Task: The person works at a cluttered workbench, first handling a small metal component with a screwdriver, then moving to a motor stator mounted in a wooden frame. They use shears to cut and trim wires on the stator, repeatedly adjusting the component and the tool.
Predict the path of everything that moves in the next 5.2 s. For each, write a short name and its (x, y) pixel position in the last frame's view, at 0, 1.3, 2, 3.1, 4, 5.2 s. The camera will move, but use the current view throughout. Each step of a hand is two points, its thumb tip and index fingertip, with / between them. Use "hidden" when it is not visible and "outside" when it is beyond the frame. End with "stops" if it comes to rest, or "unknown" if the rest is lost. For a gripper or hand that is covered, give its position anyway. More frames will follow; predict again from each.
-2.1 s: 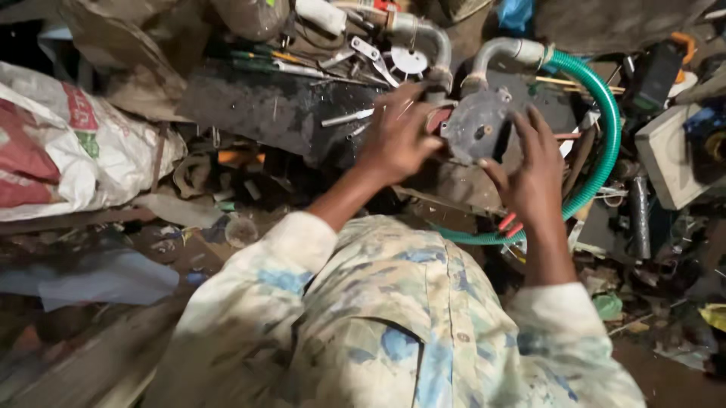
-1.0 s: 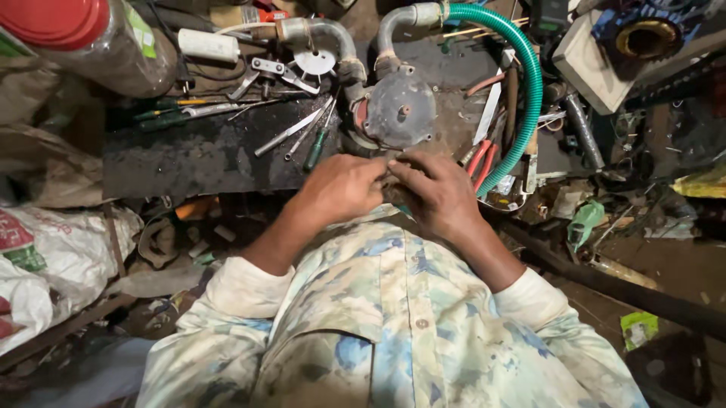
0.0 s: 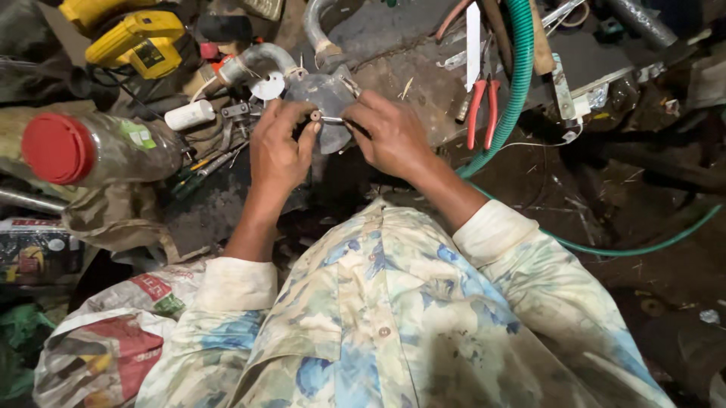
small metal pin: (331, 119) hidden hidden hidden (339, 123) (348, 124)
left hand: (316, 124)/(312, 108) (317, 116)/(313, 100) (325, 114)/(319, 98) (334, 117)/(327, 102) (326, 111)/(316, 100) (331, 111)/(327, 99)
right hand: (350, 126)/(347, 115) (346, 124)/(335, 106) (350, 115)/(336, 99) (358, 118)/(347, 102) (340, 111)/(337, 100) (341, 113)/(334, 96)

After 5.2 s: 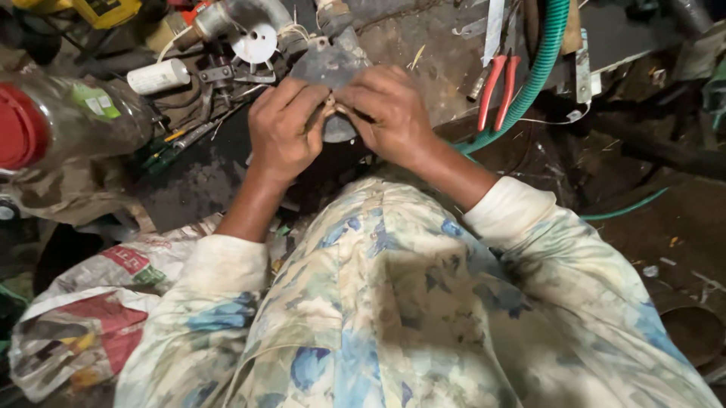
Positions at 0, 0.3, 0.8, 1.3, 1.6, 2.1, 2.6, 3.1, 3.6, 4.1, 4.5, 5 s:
metal pump assembly with green hose: (327, 77) (327, 77) (327, 77) (327, 77) (327, 77) (327, 77) (351, 80) (350, 141) (412, 214) (348, 282) (340, 245) (388, 225)
small metal pin: (343, 107) (352, 94) (354, 88) (356, 82) (371, 75) (371, 75) (413, 124) hidden hidden hidden hidden hidden
left hand: (329, 106)/(326, 93) (328, 106)/(321, 89) (321, 100)/(318, 85) (328, 103)/(314, 77) (271, 86)/(261, 72) (257, 0)/outside outside (299, 5)/(299, 4) (361, 155)/(360, 164) (320, 278)/(322, 278) (318, 268)/(319, 262) (388, 230)/(389, 235)
right hand: (341, 111)/(336, 95) (352, 106)/(344, 90) (354, 113)/(342, 95) (349, 101)/(345, 72) (473, 81)/(480, 60) (481, 58)/(488, 33) (527, 82)/(538, 52) (437, 18)/outside (469, 122)/(457, 98) (389, 212)/(363, 201) (409, 215)/(396, 204) (471, 196)/(465, 179)

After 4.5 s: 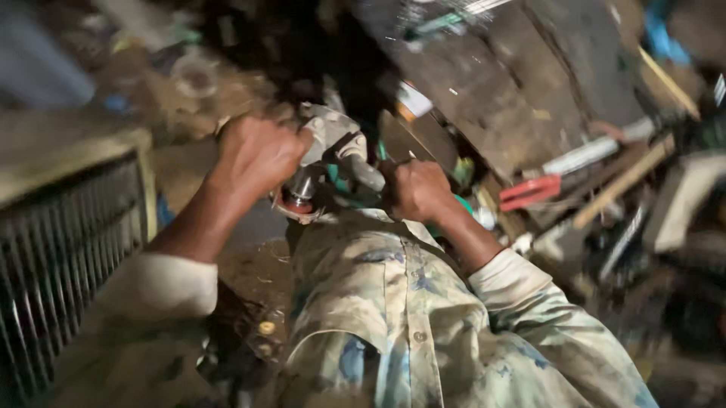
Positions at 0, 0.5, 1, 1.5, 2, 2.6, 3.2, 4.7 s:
metal pump assembly with green hose: (327, 153) (405, 195) (301, 340) outside outside outside outside (141, 362)
left hand: (290, 143)/(295, 140) (385, 194)/(378, 198) (284, 300)/(287, 309) outside outside outside outside unknown
right hand: (394, 202)/(393, 184) (444, 241)/(455, 228) (374, 277)/(374, 260) (276, 399)/(266, 382) (291, 345)/(294, 337) outside/(204, 406) outside (277, 404)/(283, 401)

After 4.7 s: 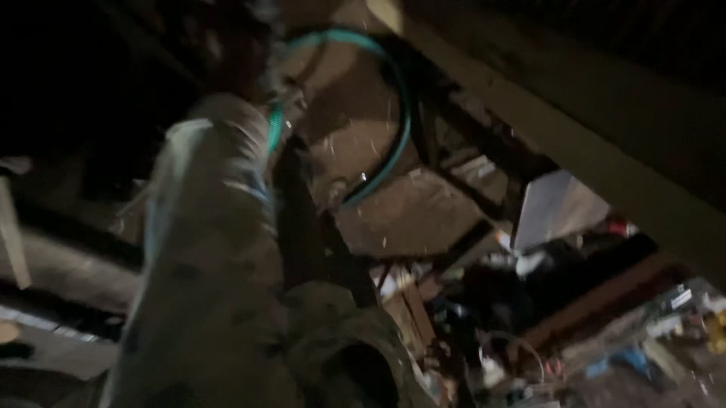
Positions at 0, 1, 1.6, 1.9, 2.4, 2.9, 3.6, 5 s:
metal pump assembly with green hose: (259, 45) (385, 314) (385, 314) (385, 314) hidden hidden hidden hidden
right hand: (428, 345)/(425, 345) (472, 328)/(462, 324) (403, 333)/(397, 319) (365, 353)/(365, 345) (427, 364)/(420, 357) (477, 390)/(472, 384) outside/(512, 407) (542, 402)/(534, 389)

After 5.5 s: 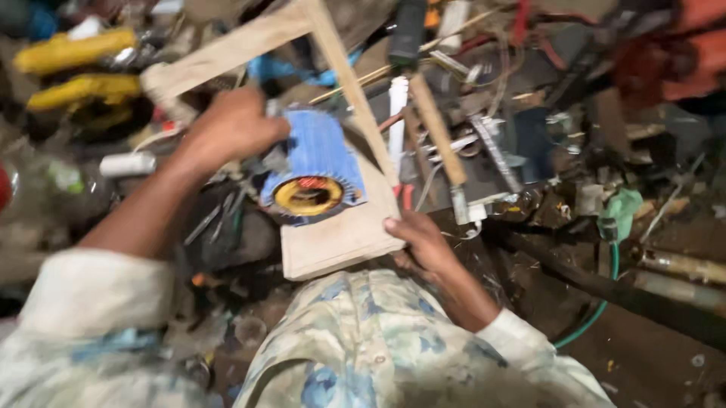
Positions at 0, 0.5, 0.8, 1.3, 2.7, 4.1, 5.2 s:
blue motor stator in wooden frame: (312, 170) (309, 180) (298, 160) (282, 144) (303, 189) (310, 201) (300, 180)
left hand: (289, 123)/(260, 114) (305, 131)/(298, 127) (300, 109)/(294, 106) (289, 92)/(286, 94) (296, 197)/(268, 140) (301, 221)/(272, 150) (288, 180)/(278, 132)
right hand: (393, 220)/(387, 221) (412, 201)/(390, 208) (399, 176)/(380, 187) (293, 205)/(302, 167) (327, 266)/(350, 241) (340, 285)/(360, 253) (334, 251)/(355, 221)

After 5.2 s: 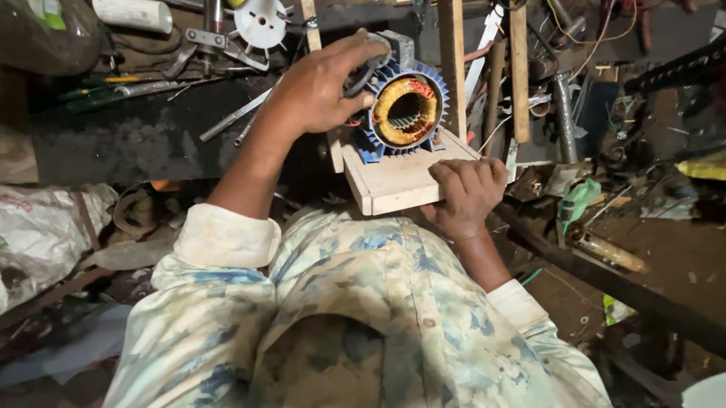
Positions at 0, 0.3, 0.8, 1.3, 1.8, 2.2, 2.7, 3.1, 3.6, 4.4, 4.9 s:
blue motor stator in wooden frame: (402, 109) (406, 109) (410, 109) (396, 113) (393, 113) (395, 120) (394, 125) (394, 120) (387, 58) (396, 55) (404, 71)
left hand: (368, 103)/(381, 43) (372, 73)/(384, 43) (359, 97)/(386, 43) (345, 132)/(369, 47) (342, 136)/(364, 46) (341, 144)/(370, 58) (337, 152)/(366, 70) (342, 142)/(365, 58) (350, 130)/(339, 93) (364, 72)/(368, 59) (370, 101)/(379, 71)
right hand: (416, 195)/(436, 168) (417, 193)/(442, 169) (417, 197)/(444, 170) (406, 204)/(430, 173) (401, 198)/(423, 173) (401, 204)/(424, 181) (404, 215)/(423, 188) (403, 202)/(424, 180) (400, 141)/(418, 101) (406, 140)/(432, 101) (407, 163)/(435, 129)

